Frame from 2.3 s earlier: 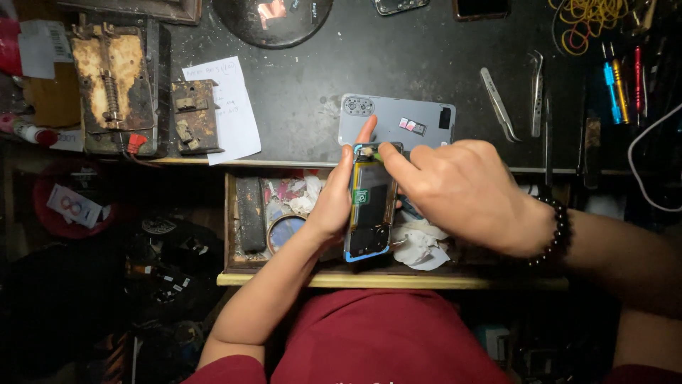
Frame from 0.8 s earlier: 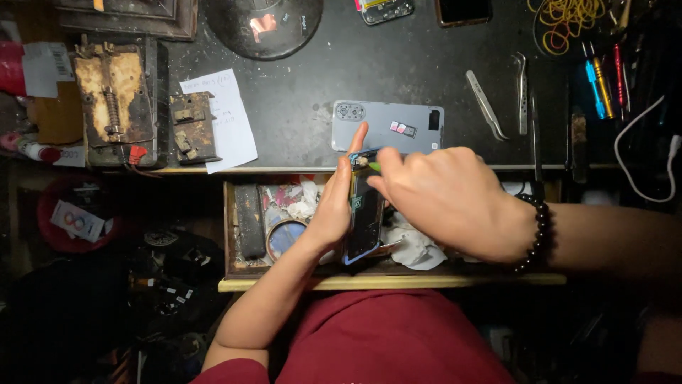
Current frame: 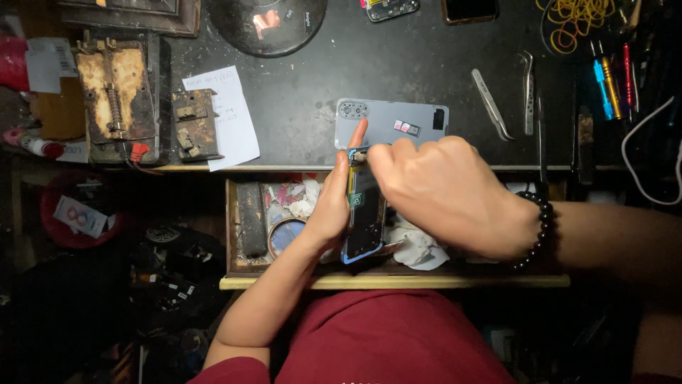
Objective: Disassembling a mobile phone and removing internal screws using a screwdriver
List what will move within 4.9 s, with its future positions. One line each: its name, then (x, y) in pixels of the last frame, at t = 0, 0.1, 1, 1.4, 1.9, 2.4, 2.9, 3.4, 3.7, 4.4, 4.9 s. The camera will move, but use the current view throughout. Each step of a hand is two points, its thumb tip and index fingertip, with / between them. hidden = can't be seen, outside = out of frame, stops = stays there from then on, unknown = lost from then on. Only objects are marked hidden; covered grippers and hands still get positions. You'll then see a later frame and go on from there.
opened smartphone with blue frame: (364, 205) (365, 205) (363, 202) (360, 200) (360, 193) (360, 192) (365, 191) (364, 191) (364, 192) (371, 196) (373, 197)
green-handled screwdriver: (370, 161) (369, 160) (369, 159) (428, 127) (465, 114) (467, 115) (370, 152) (369, 149) (369, 151) (401, 165) (400, 169)
left hand: (342, 152)/(362, 122) (342, 151)/(363, 122) (339, 147)/(364, 122) (325, 145)/(368, 127) (327, 146)/(375, 135) (329, 147)/(374, 132) (339, 146)/(358, 116) (338, 147)/(356, 117) (341, 149)/(353, 118) (361, 161)/(364, 123) (365, 166)/(369, 125)
right hand: (385, 159)/(401, 174) (377, 170)/(403, 171) (396, 153)/(397, 165) (429, 135)/(440, 129) (424, 130)/(434, 126) (428, 131)/(437, 127) (382, 159)/(378, 149) (380, 154)/(376, 143) (379, 165)/(377, 145) (392, 170)/(404, 192) (393, 173)/(406, 195)

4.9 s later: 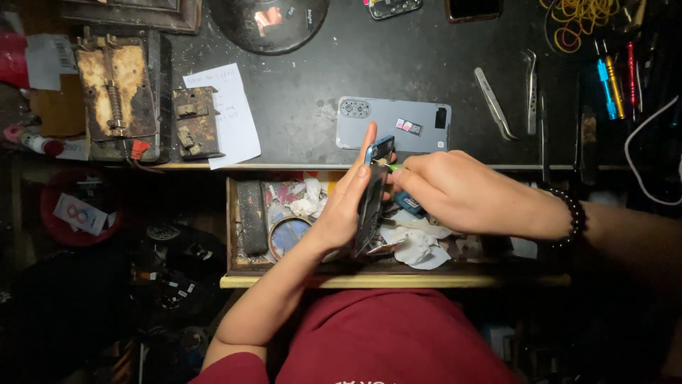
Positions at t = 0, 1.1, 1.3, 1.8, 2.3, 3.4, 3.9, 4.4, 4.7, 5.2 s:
opened smartphone with blue frame: (373, 197) (371, 196) (368, 194) (368, 195) (368, 194) (364, 198) (364, 197) (361, 195) stops
green-handled screwdriver: (401, 169) (400, 169) (398, 165) (404, 166) (401, 165) (394, 163) (391, 164) (388, 161) (388, 159) (378, 154)
left hand: (365, 166)/(370, 125) (363, 166)/(369, 128) (361, 165)/(368, 127) (363, 163)/(369, 126) (361, 163)/(367, 128) (358, 161)/(364, 124) (357, 161)/(362, 124) (351, 159)/(356, 121) (352, 158)/(356, 121) (345, 153)/(350, 120)
right hand: (393, 173)/(406, 195) (408, 163)/(404, 198) (412, 172)/(388, 145) (424, 170)/(398, 151) (425, 167)/(397, 145) (397, 165)/(399, 153) (395, 173)/(390, 163) (401, 168)/(383, 145) (392, 165)/(414, 163) (388, 159)/(403, 157)

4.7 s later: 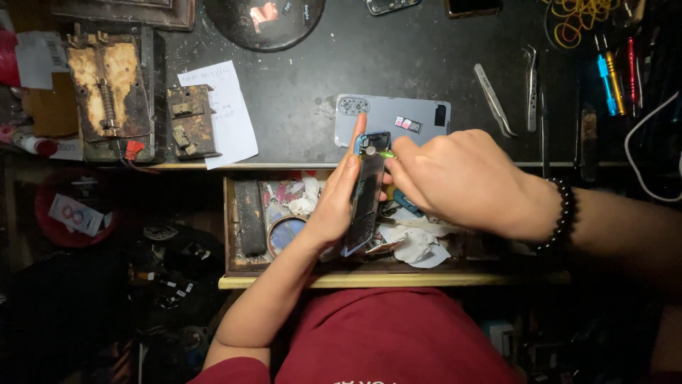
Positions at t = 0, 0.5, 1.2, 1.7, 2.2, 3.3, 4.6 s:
opened smartphone with blue frame: (365, 193) (360, 191) (359, 190) (358, 184) (350, 170) (349, 105) (343, 90)
green-handled screwdriver: (391, 156) (382, 151) (377, 144) (412, 123) hidden (395, 156) (375, 161)
left hand: (355, 156)/(359, 117) (348, 150)/(352, 116) (342, 148)/(352, 115) (331, 137)/(387, 137) (320, 135)/(375, 130) (311, 91)/(380, 85) (320, 108)/(368, 90)
right hand: (396, 162)/(418, 160) (392, 156)/(407, 154) (382, 143)/(406, 148) (417, 128)/(435, 127) (430, 126)/(441, 122) (407, 171)/(390, 143) (380, 168)/(376, 185)

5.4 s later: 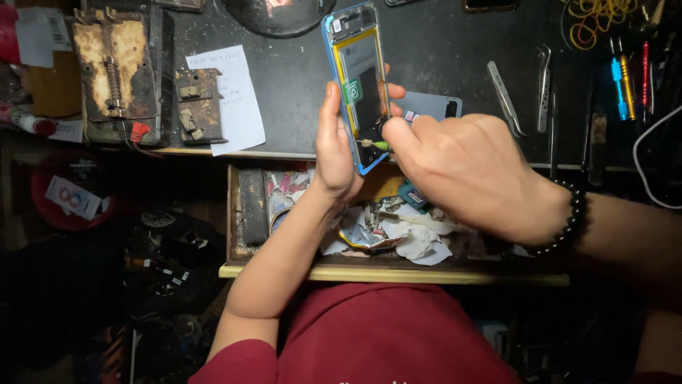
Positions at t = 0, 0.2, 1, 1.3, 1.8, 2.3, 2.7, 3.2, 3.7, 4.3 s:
opened smartphone with blue frame: (359, 87) (358, 88) (358, 88) (357, 88) (345, 79) (346, 79) (347, 79) (350, 82) (358, 83) (361, 86)
green-handled screwdriver: (387, 146) (386, 144) (384, 140) (387, 140) (450, 121) (481, 113) (437, 110) (391, 130) stops
left hand: (331, 84)/(387, 70) (329, 84)/(386, 71) (328, 80)/(385, 72) (326, 78)/(386, 71) (307, 67)/(386, 62) (309, 67)/(385, 61) (310, 68)/(386, 62) (312, 71)/(386, 64) (327, 77)/(389, 66) (330, 82)/(390, 73)
right hand: (395, 148)/(416, 146) (385, 155)/(416, 145) (381, 154)/(408, 135) (391, 136)/(418, 141) (449, 130)/(451, 114) (436, 124)/(451, 124) (444, 127)/(437, 113) (402, 143)/(392, 119) (405, 129)/(432, 155) (407, 141)/(406, 128)

